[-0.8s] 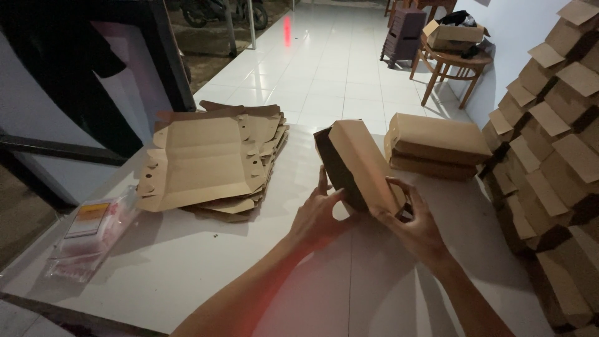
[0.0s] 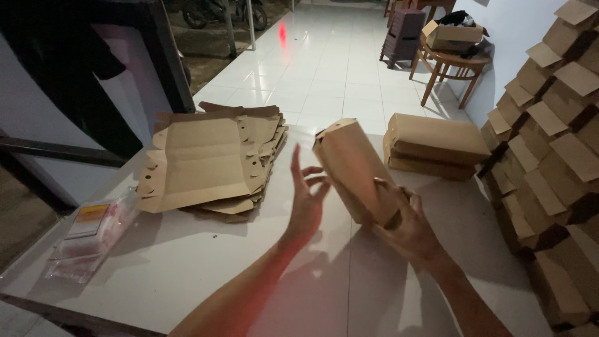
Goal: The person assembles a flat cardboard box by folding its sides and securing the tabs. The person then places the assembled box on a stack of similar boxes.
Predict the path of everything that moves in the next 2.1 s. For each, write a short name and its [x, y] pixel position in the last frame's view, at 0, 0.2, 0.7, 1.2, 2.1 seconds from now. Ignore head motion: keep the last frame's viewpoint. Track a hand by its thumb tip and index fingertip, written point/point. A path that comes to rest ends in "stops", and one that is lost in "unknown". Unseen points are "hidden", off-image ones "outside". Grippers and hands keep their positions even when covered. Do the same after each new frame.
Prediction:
brown cardboard clamshell box: [358, 174] [352, 181] [351, 179] [349, 180] [360, 190]
left hand: [330, 175]/[297, 147] [311, 169]/[307, 152] [318, 173]/[309, 151] [321, 176]/[316, 154] [316, 174]/[313, 164]
right hand: [367, 227]/[381, 178] [365, 234]/[376, 184] [367, 231]/[375, 187] [361, 226]/[371, 182] [376, 227]/[375, 192]

